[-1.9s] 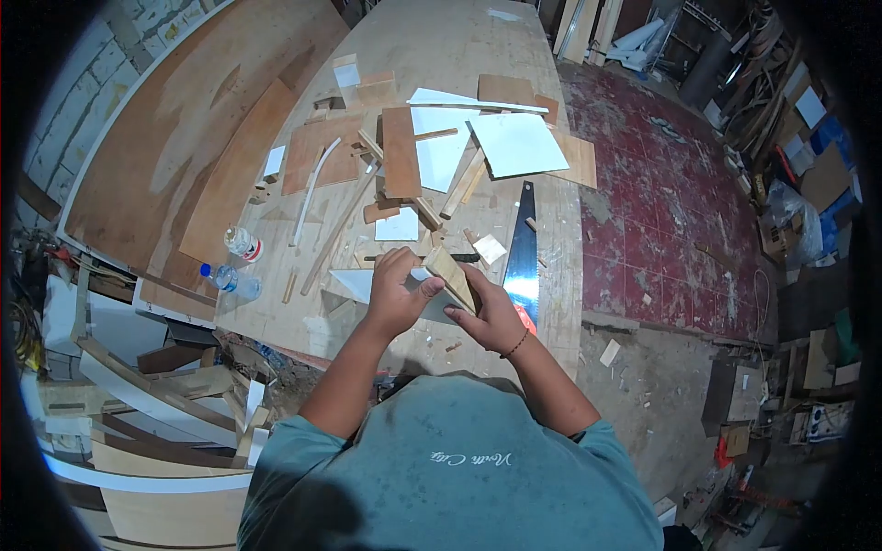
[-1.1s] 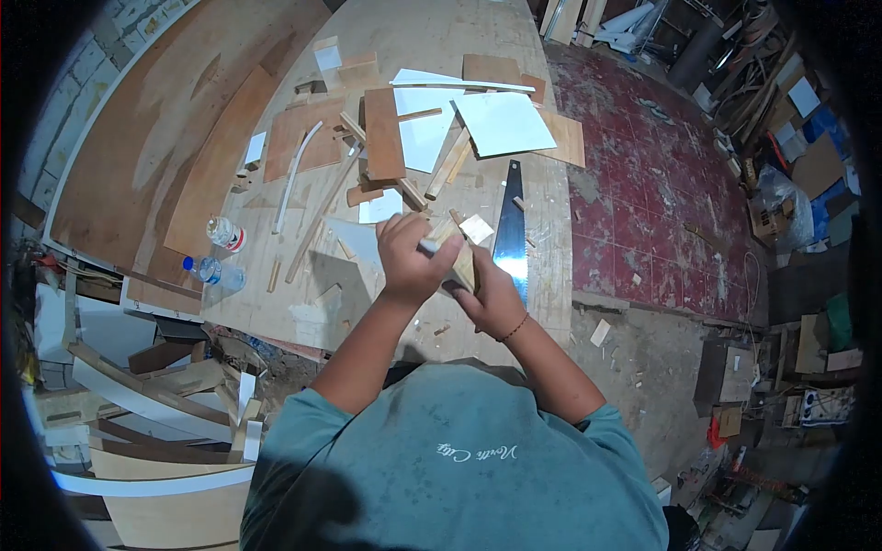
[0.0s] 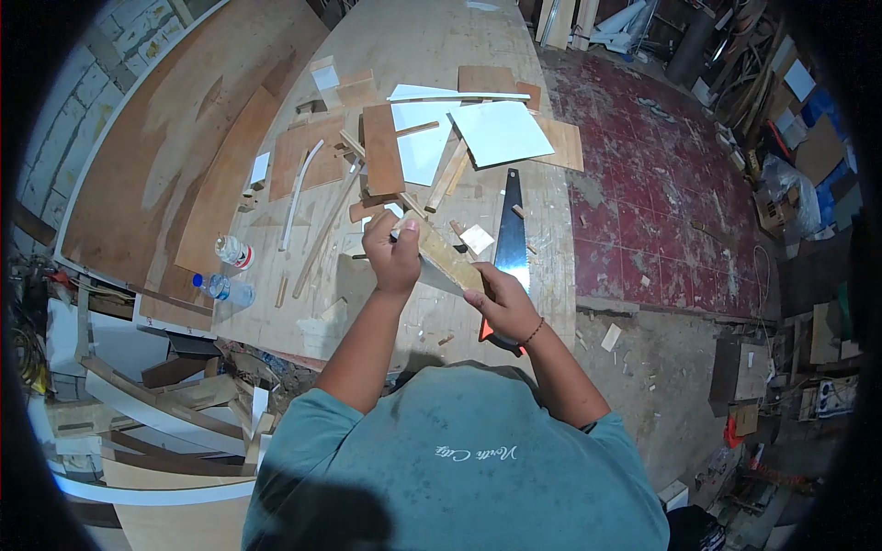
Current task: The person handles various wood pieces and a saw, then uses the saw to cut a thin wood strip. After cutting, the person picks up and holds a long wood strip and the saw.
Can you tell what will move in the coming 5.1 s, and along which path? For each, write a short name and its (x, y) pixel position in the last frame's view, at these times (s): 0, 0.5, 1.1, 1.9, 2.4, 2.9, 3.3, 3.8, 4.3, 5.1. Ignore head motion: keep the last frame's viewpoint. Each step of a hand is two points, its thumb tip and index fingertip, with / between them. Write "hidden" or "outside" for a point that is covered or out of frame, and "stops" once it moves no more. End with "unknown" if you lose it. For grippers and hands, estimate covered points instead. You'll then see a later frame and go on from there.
long wood strip: (444, 255) (450, 265) (439, 271) (439, 274) (445, 277) (454, 277) (461, 278) (459, 267) (459, 266) (466, 259)
rectangular plywood board: (429, 271) (435, 282) (425, 286) (424, 291) (429, 292) (378, 248) (390, 251) (387, 239) (432, 266) (383, 235)
left hand: (407, 224)/(410, 215) (420, 230)/(411, 238) (409, 237)/(395, 249) (428, 261)/(410, 257) (436, 266)/(423, 241) (451, 269)/(435, 251) (460, 270)/(440, 258) (465, 263)/(442, 248) (458, 256)/(435, 240) (456, 242)/(435, 234)
right hand: (462, 296)/(468, 271) (463, 308)/(469, 286) (445, 317)/(459, 286) (441, 315)/(458, 290) (446, 313)/(458, 288) (453, 308)/(467, 283) (457, 311)/(471, 287) (456, 301)/(469, 277) (462, 302)/(472, 277) (467, 301)/(481, 275)

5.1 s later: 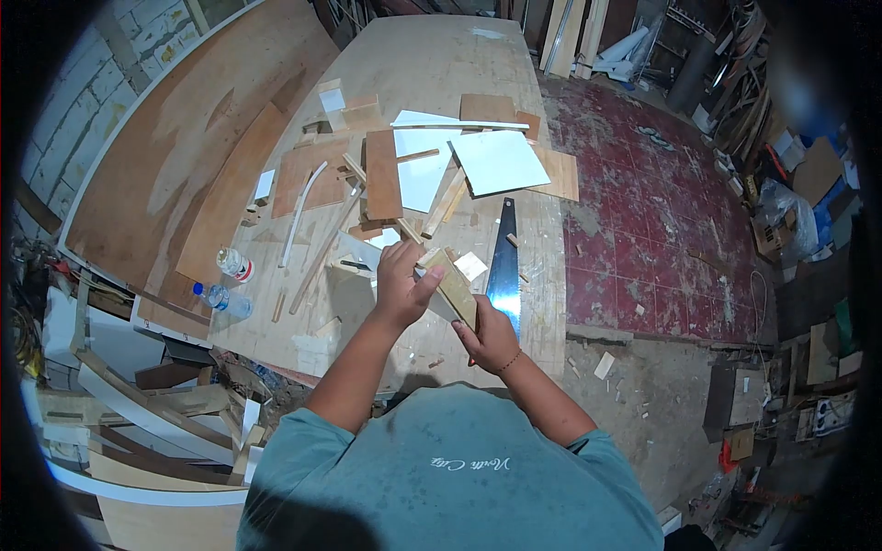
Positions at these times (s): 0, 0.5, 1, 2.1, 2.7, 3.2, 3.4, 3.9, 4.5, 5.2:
long wood strip: (453, 285) (452, 290) (448, 287) (440, 284) (414, 322) (445, 332) (453, 333) (396, 336) (354, 340) (473, 336)
rectangular plywood board: (376, 259) (371, 253) (371, 268) (376, 302) stops
hand saw with orange handle: (503, 277) (503, 277) (503, 277) (503, 277) (503, 277) (503, 277) (503, 277) (503, 277) (496, 292) (605, 324)
left hand: (443, 268)/(425, 260) (445, 275)/(427, 263) (438, 265)/(422, 252) (367, 313)/(369, 311) (405, 338)/(394, 324) (416, 352)/(407, 335) (423, 353)/(412, 338) (407, 342)/(402, 325) (363, 348)/(364, 322) (530, 346)/(534, 325)
right hand: (454, 325)/(469, 301) (450, 327)/(465, 301) (448, 324)/(465, 300) (431, 313)/(440, 296) (477, 292)/(490, 278) (549, 308)/(549, 310) (551, 319)/(554, 321) (471, 352)/(494, 327) (480, 368)/(487, 355) (587, 386)/(595, 383)

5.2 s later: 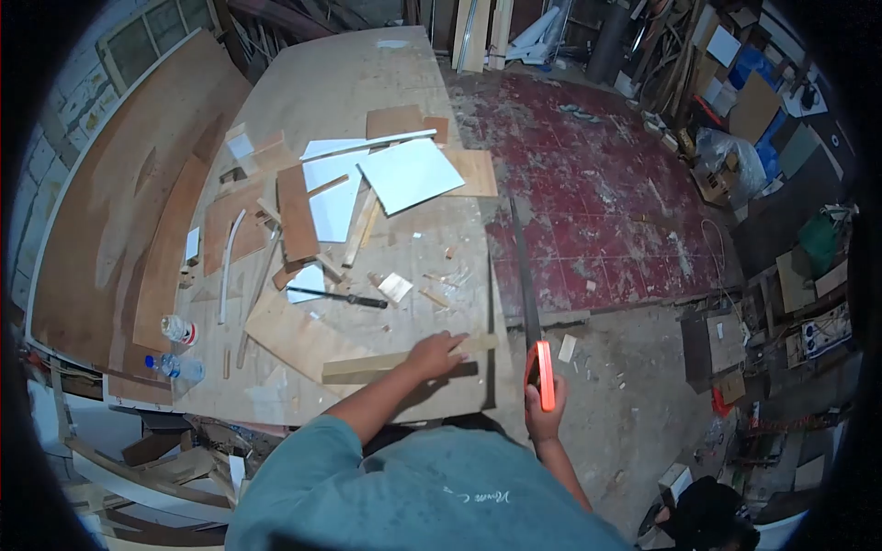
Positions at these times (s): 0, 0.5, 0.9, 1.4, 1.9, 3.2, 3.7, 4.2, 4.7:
long wood strip: (405, 360) (444, 340) (439, 344) (437, 343) (445, 340) (442, 336) (439, 337) stops
hand saw with orange handle: (532, 324) (554, 338) (535, 338) (537, 341) (547, 336) (571, 343) (562, 345) (554, 348) (548, 350)
left hand: (465, 358)/(466, 336) (502, 340)/(504, 319) (505, 332)/(484, 301) (510, 335)/(508, 320) (510, 334)/(510, 322) (509, 332)/(531, 316) (507, 336)/(521, 323) (510, 341)/(515, 325) (510, 340)/(507, 328)
right hand: (529, 389)/(539, 382) (550, 394)/(563, 376) (534, 402)/(547, 377) (530, 405)/(539, 382) (538, 400)/(551, 369) (558, 411)/(570, 384) (553, 411)/(565, 382) (547, 413)/(560, 384) (543, 418)/(553, 387)

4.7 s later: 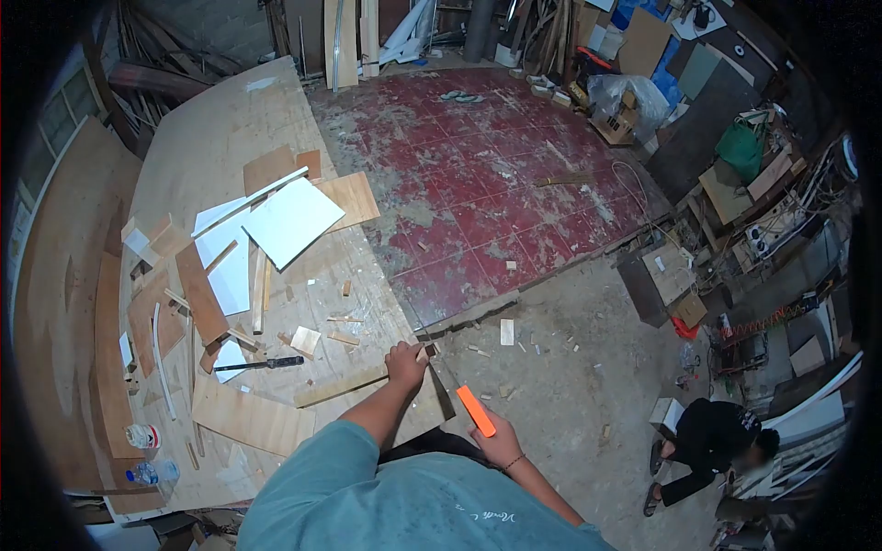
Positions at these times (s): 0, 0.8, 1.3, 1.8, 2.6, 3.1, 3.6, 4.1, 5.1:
hand saw with orange handle: (449, 372) (451, 390) (448, 389) (451, 382) (451, 387) (421, 356) (337, 316) stops
thin black-handled saw: (260, 365) (260, 365) (260, 365) (260, 365) (260, 365) (260, 365) (257, 365) (276, 371) (460, 397)
left hand: (427, 358)/(421, 348) (426, 362)/(424, 358) (425, 364)/(423, 358) (423, 378)/(420, 358) (431, 367)/(417, 344) (318, 381)/(301, 367) (284, 371)/(282, 358) (310, 375)/(311, 365) (408, 390)/(399, 366)
right hand: (473, 432)/(474, 400) (466, 448)/(471, 418) (462, 448)/(467, 416) (465, 439)/(471, 411) (465, 441)/(470, 413) (440, 423)/(439, 392) (368, 366)/(345, 347) (353, 378)/(339, 350) (466, 429)/(465, 428)

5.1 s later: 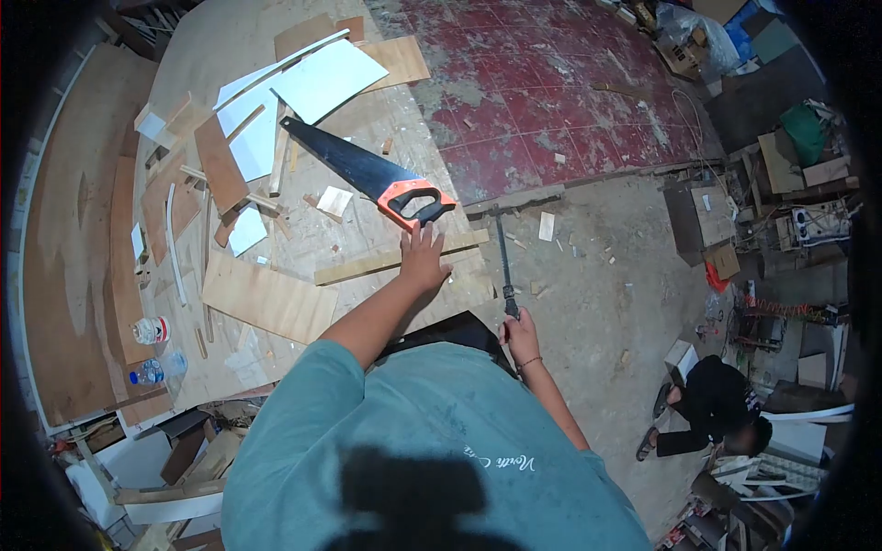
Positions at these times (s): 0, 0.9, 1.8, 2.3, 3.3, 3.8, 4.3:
thin black-handled saw: (506, 275) (493, 264) (501, 258) (488, 255) (484, 252) (478, 259) (487, 280)
left hand: (446, 262)/(440, 233) (443, 260)/(444, 240) (446, 252)/(444, 234) (468, 248)/(467, 228) (466, 234)/(462, 233) stops
right hand: (507, 315)/(505, 314) (496, 300)/(496, 299) (495, 301)/(499, 288) (493, 293)/(499, 265) (495, 290)/(493, 265) (489, 289)/(487, 262) (497, 327)/(498, 302)

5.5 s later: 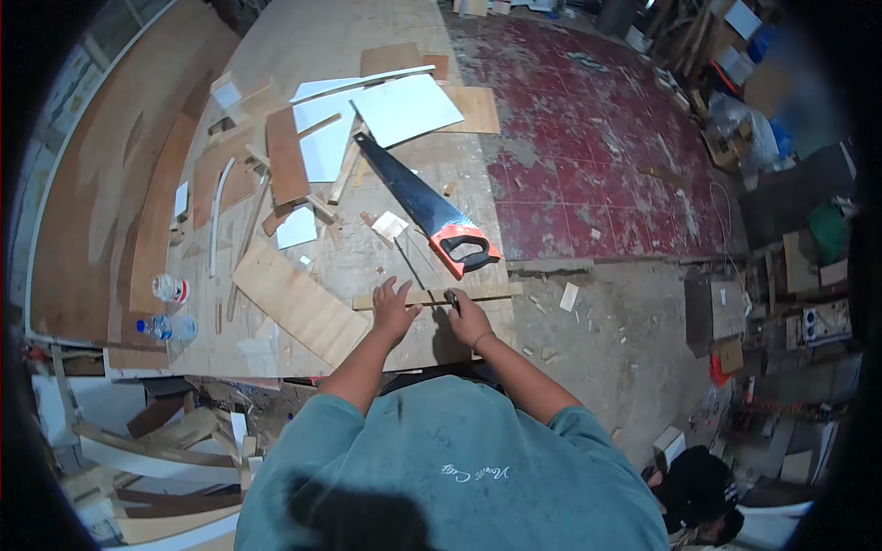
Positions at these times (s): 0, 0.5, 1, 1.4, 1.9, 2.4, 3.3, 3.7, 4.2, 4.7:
hand saw with orange handle: (431, 212) (431, 212) (431, 212) (428, 207) (427, 210) (432, 226) (527, 311) (521, 326) (523, 337) (530, 355)
thin black-handled saw: (430, 267) (412, 242) stops
right hand: (449, 312)/(452, 290) (472, 309)/(480, 278) (457, 277)/(456, 251) (463, 270)/(455, 260) (462, 270)/(458, 264) (448, 280)/(457, 279) (518, 367)/(524, 373) (512, 375)/(521, 380) (514, 388)/(523, 391) (522, 409)/(532, 406)

